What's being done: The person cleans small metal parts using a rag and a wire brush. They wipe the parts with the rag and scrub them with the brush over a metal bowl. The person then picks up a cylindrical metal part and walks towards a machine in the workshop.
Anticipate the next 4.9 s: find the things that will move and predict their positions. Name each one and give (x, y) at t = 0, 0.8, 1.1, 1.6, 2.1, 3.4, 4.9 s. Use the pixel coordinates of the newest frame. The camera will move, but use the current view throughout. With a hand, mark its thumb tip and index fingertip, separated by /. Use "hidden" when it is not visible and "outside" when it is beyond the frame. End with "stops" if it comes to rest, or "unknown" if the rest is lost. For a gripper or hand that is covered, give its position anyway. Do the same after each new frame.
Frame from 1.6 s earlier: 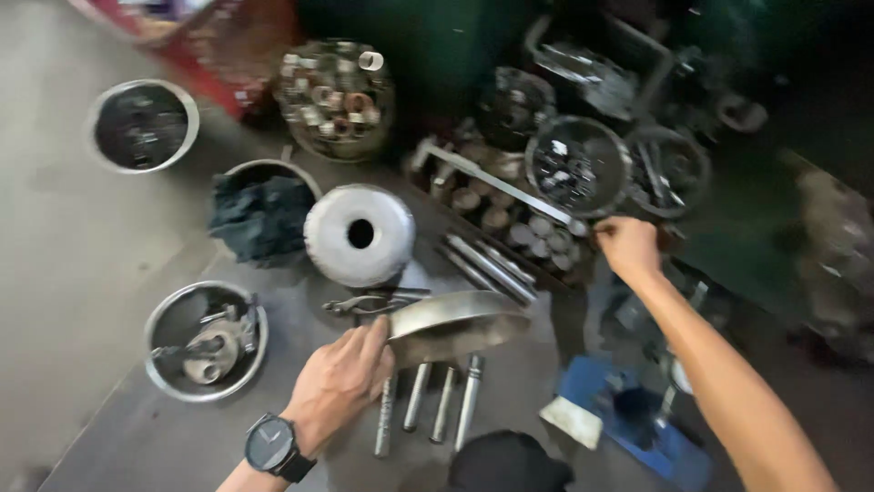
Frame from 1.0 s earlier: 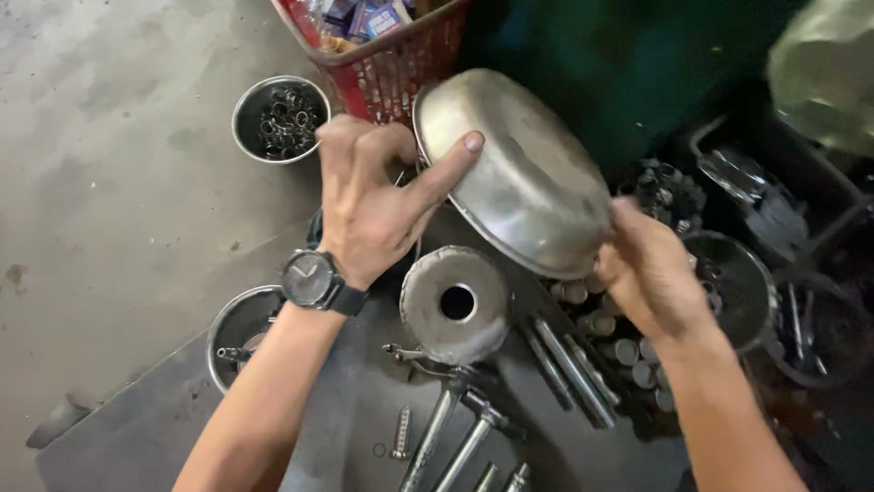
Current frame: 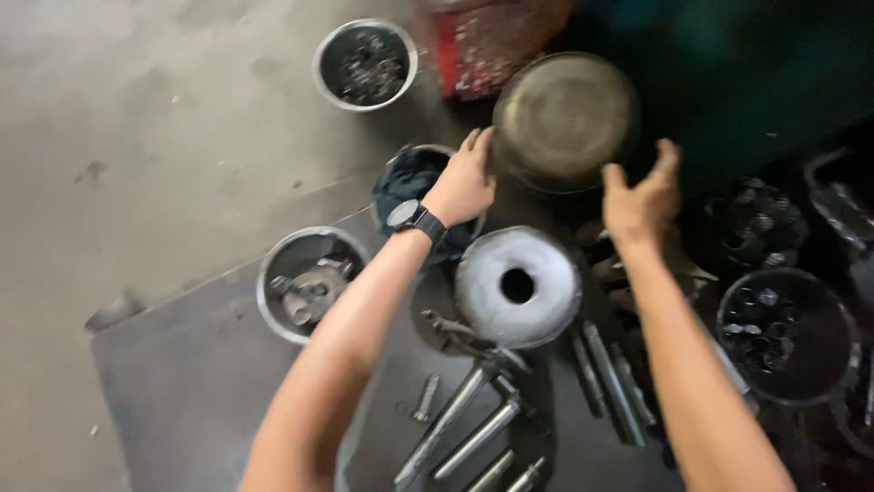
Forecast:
short shiny steel cylinder: hidden hidden hidden (316, 311) hidden hidden outside
left hand: (483, 178)/(483, 126) (297, 336)/(282, 315) (304, 320)/(291, 304) (226, 400)/(226, 346) unknown
right hand: (604, 168)/(657, 141) (368, 290)/(370, 287) (371, 286)/(374, 284) (316, 303)/(318, 288) unknown

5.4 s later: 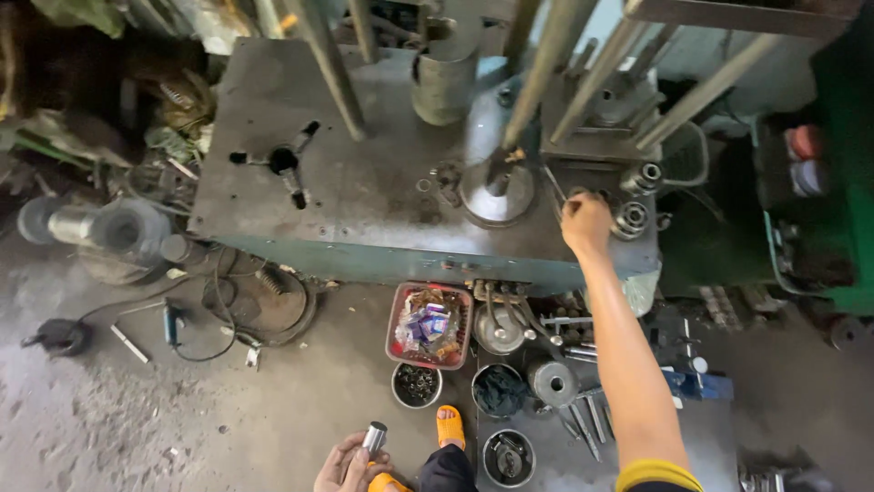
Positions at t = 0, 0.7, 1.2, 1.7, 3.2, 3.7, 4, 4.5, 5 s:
short shiny steel cylinder: (373, 439) outside outside outside outside outside outside outside outside
thin metal wire: hidden (257, 460) outside outside outside hidden hidden hidden hidden
left hand: (360, 451)/(363, 435) outside outside outside outside outside outside outside outside
right hand: (565, 206)/(567, 205) (285, 467)/(280, 461) outside outside outside outside outside outside outside

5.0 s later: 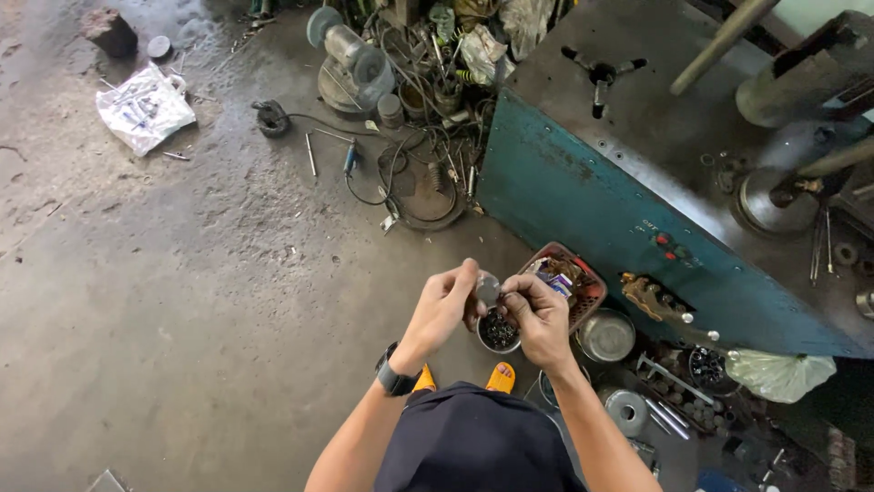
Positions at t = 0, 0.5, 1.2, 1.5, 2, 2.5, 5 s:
short shiny steel cylinder: (488, 288) (491, 272) (492, 279) (512, 273) (542, 272) (529, 256) outside
left hand: (467, 271)/(487, 283) (469, 262)/(483, 271) (485, 278)/(497, 263) (511, 287)/(517, 261) (538, 272)/(549, 266) (529, 266)/(526, 244) outside
right hand: (509, 293)/(505, 292) (512, 281)/(507, 280) (512, 288)/(508, 285) (531, 293)/(527, 291) (811, 271)/(814, 273) (741, 224)/(728, 231) unknown

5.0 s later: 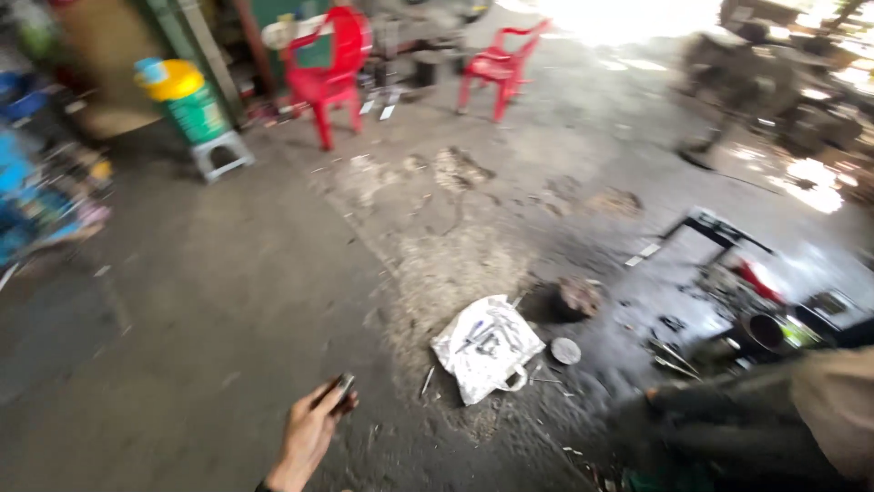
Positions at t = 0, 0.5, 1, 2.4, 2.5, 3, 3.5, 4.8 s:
short shiny steel cylinder: (341, 387) (318, 410) (336, 394) (277, 371) (277, 372) (285, 372) (294, 369) (276, 365)
left hand: (334, 389)/(344, 378) (316, 415)/(322, 400) (335, 400)/(339, 382) (267, 378)/(276, 364) (267, 380)/(277, 365) (278, 379)/(286, 362) (288, 377)/(295, 357) (282, 373)/(277, 353)

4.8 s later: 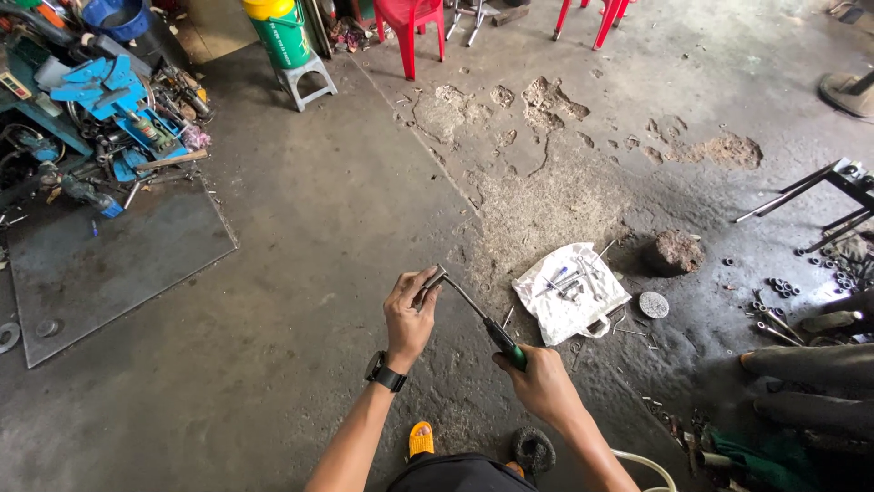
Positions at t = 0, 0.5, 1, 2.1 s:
short shiny steel cylinder: (433, 279) (440, 276) (498, 252) outside
green-handled air blow gun: (503, 342) (507, 343) (557, 345) (705, 404)
left hand: (437, 287)/(435, 267) (441, 288)/(441, 267) (493, 261)/(495, 238) outside
right hand: (496, 358)/(515, 371) (500, 361)/(513, 368) (542, 366)/(544, 366) (673, 402)/(672, 395)

